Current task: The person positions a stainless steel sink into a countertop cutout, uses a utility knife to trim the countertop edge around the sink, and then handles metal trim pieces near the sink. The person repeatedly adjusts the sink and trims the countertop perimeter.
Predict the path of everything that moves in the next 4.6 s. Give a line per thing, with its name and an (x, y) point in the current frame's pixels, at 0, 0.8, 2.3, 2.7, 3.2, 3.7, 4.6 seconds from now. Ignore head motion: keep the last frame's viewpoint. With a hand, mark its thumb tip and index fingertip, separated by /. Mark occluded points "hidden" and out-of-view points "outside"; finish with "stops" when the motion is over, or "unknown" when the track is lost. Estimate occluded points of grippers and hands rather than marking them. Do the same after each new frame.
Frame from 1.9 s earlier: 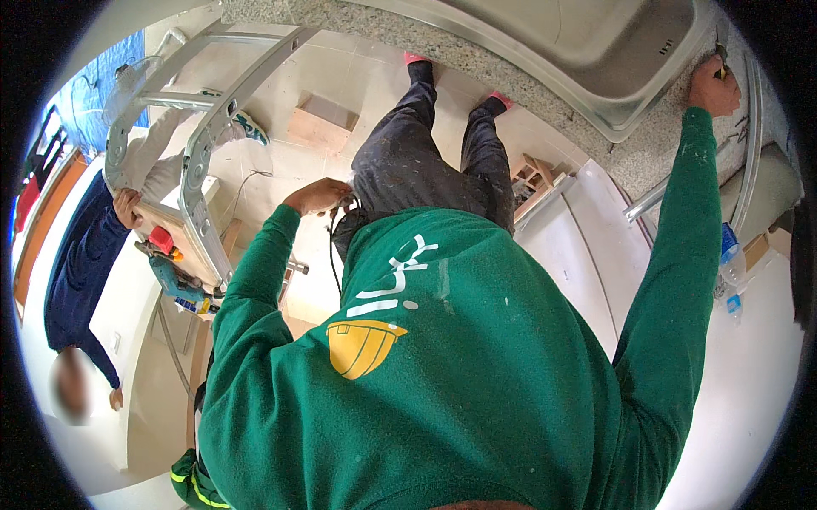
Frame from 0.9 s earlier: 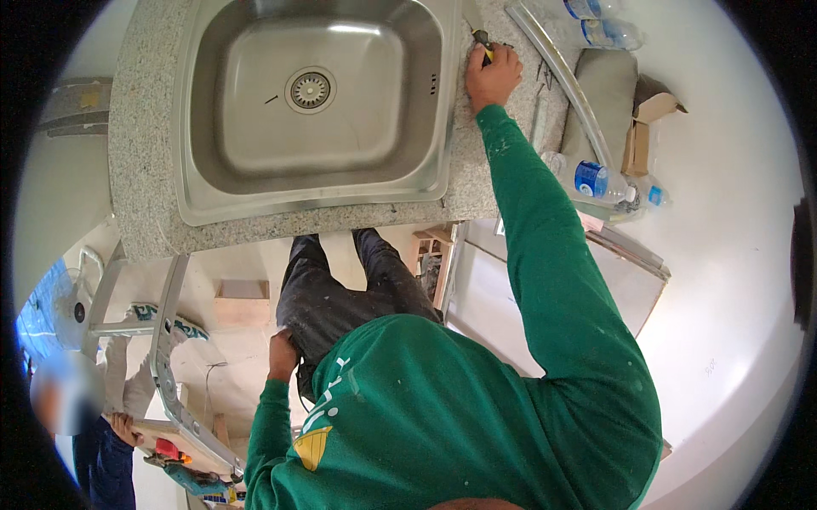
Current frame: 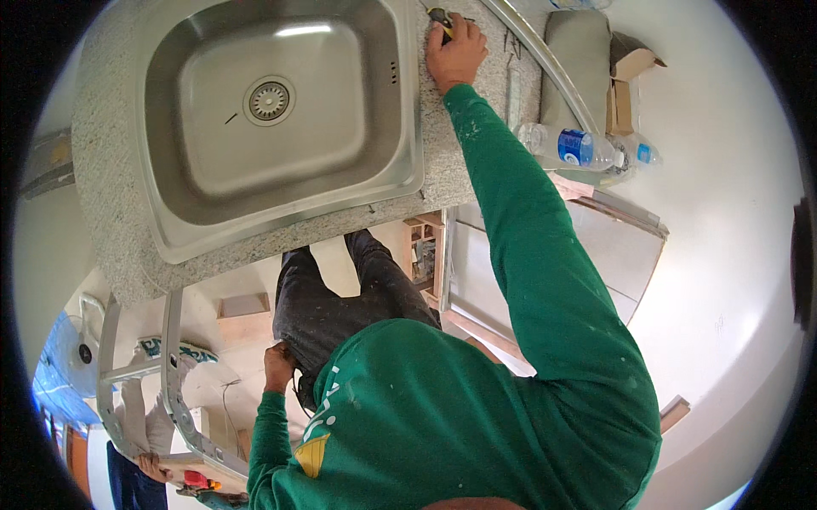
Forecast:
putty knife with black and yellow handle: (438, 17) (421, 9) (409, 6) (403, 6) (405, 2) outside outside
left hand: (292, 356)/(291, 354) (220, 193)/(207, 185) (211, 179)/(199, 176) (212, 183)/(199, 179) (215, 173)/(198, 167) (218, 168)/(198, 167) (219, 164)/(203, 164)
right hand: (433, 26)/(450, 13) (416, 22)/(424, 6) (408, 13)/(411, 4) (401, 14)/(408, 7) (416, 10)/(419, 3) (412, 2)/outside outside

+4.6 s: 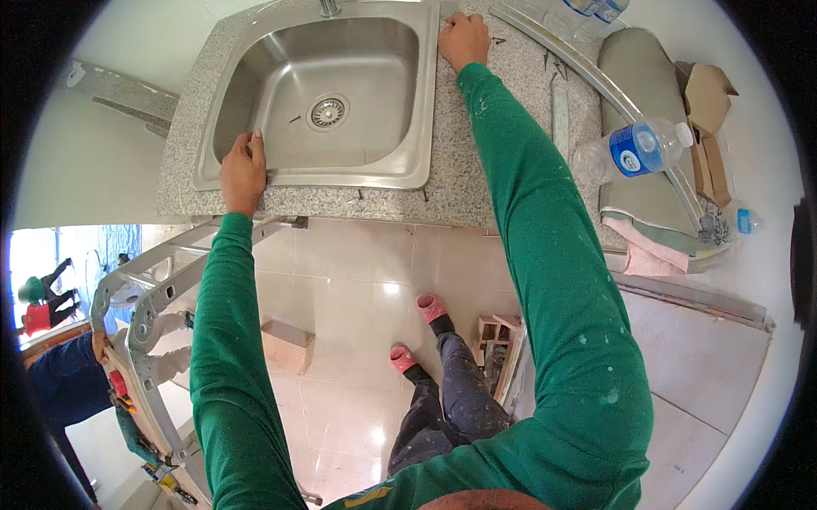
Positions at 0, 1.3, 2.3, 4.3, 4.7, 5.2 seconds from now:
putty knife with black and yellow handle: (448, 22) (456, 24) (441, 12) (444, 57) (448, 37) (452, 48)
left hand: (255, 134)/(251, 139) (254, 147)/(252, 155) (256, 150)/(255, 157) (249, 158)/(249, 165) (253, 153)/(253, 158) (253, 154)/(253, 159)
right hand: (445, 26)/(447, 19) (455, 25)/(457, 20) (441, 19)/(446, 12) (448, 59)/(448, 54) (455, 43)/(453, 39) (456, 46)/(455, 45)

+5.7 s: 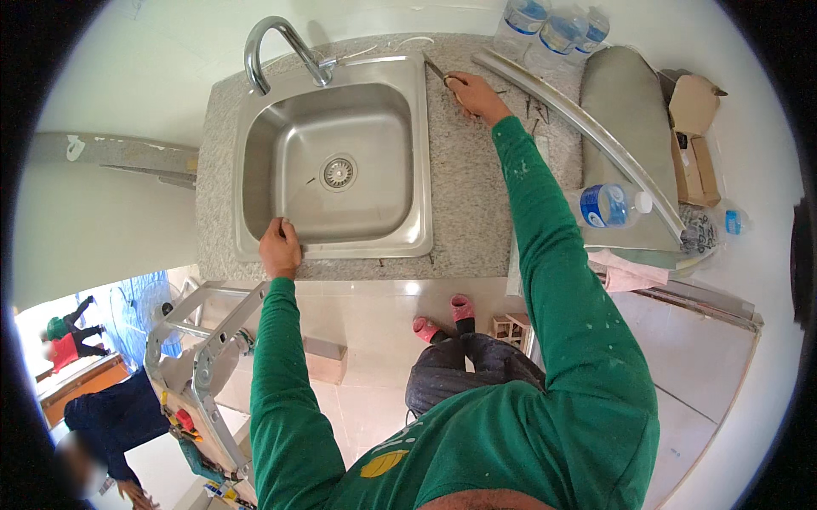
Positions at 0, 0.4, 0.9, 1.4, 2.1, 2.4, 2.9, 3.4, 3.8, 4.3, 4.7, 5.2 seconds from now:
putty knife with black and yellow handle: (446, 78) (450, 74) (448, 88) (450, 80) (449, 78) (443, 69) (448, 176) (470, 202) (471, 238) (459, 273) (445, 262) (440, 259)
left hand: (286, 220)/(285, 221) (286, 220)/(285, 221) (284, 221)/(284, 221) (284, 218)/(283, 221) (285, 219)/(284, 221) (284, 218)/(283, 221) (280, 222)/(280, 224) (277, 221)/(276, 224) (274, 219)/(271, 227) (274, 204)/(266, 202) (273, 198)/(264, 193) (278, 203)/(269, 197)
right hand: (450, 85)/(448, 82) (451, 78)/(446, 81) (451, 84)/(445, 86) (451, 83)/(447, 81) (449, 80)/(443, 81) (444, 71)/(440, 71) (453, 183)/(451, 171) (472, 223)/(476, 200) (481, 260)/(477, 239) (461, 295)/(463, 277) (444, 274)/(452, 260) (438, 275)/(436, 266)

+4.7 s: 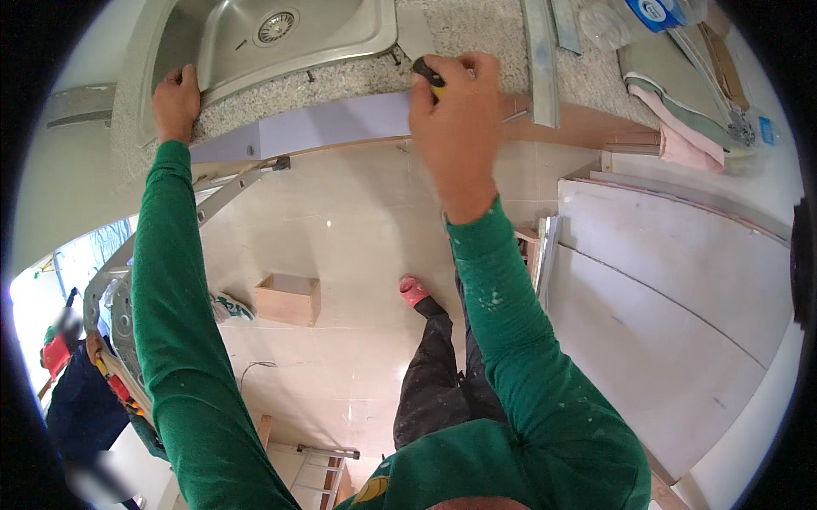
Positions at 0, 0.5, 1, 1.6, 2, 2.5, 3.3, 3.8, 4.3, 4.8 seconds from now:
putty knife with black and yellow handle: (423, 66) (411, 57) (414, 46) (439, 47) (435, 42) (418, 47) (420, 39) stops
right hand: (422, 86)/(433, 64) (411, 89)/(405, 68) (412, 74)/(402, 56) (441, 63)/(442, 40) (444, 64)/(449, 31) (429, 84)/(440, 55) (429, 46)/(441, 27) (434, 43)/(450, 28) (430, 49)/(428, 38) (429, 41)/(437, 17)

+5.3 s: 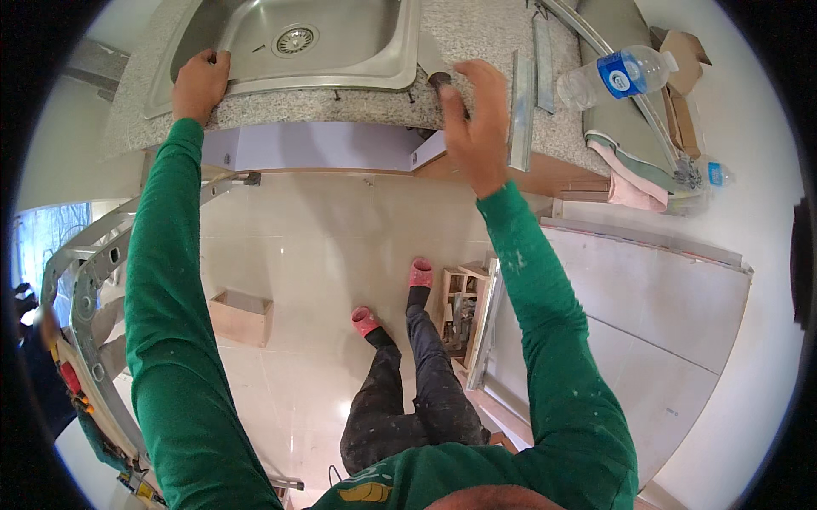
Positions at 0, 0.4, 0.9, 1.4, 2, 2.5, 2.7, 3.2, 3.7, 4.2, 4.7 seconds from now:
right hand: (447, 93)/(459, 71) (458, 84)/(472, 59) (439, 88)/(456, 63) (441, 78)/(451, 61) (444, 91)/(448, 75) (426, 94)/(433, 78) (432, 103)/(447, 79) (444, 106)/(468, 68) (453, 104)/(481, 70) (444, 115)/(458, 90) (453, 83)/(460, 77)

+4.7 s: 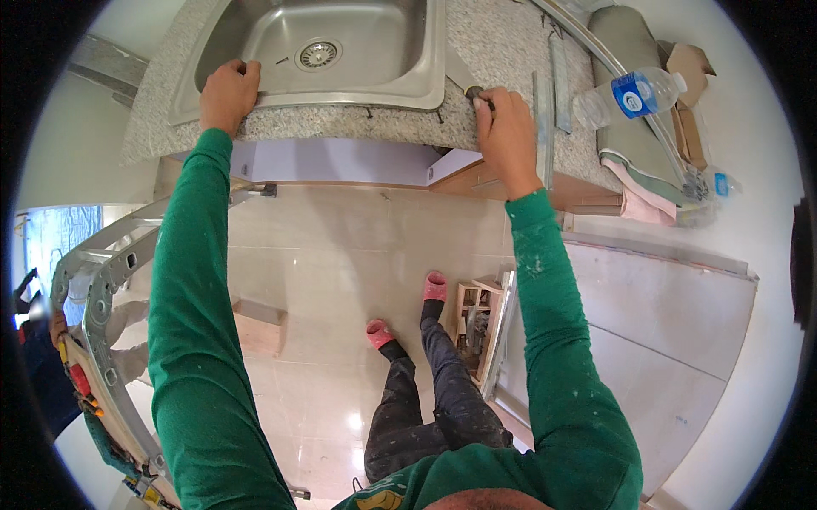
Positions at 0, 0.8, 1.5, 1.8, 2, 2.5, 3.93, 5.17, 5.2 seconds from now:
putty knife with black and yellow handle: (475, 94) (454, 98) (461, 96) (462, 101) (464, 93) (465, 87) (473, 82) (463, 53) (462, 54)
left hand: (254, 63)/(244, 69) (250, 63)/(240, 68) (251, 63)/(240, 68) (247, 62)/(233, 68) (257, 56)/(243, 65) (259, 56)/(243, 67) (263, 55)/(245, 66) (471, 102)/(464, 76) (487, 109)/(483, 80)
right hand: (480, 103)/(486, 97) (450, 114)/(462, 105) (456, 109)/(460, 99) (469, 114)/(481, 101) (453, 93)/(463, 79) (464, 87)/(473, 77) (467, 89)/(481, 62) (453, 99)/(458, 77) (448, 102)/(454, 78)

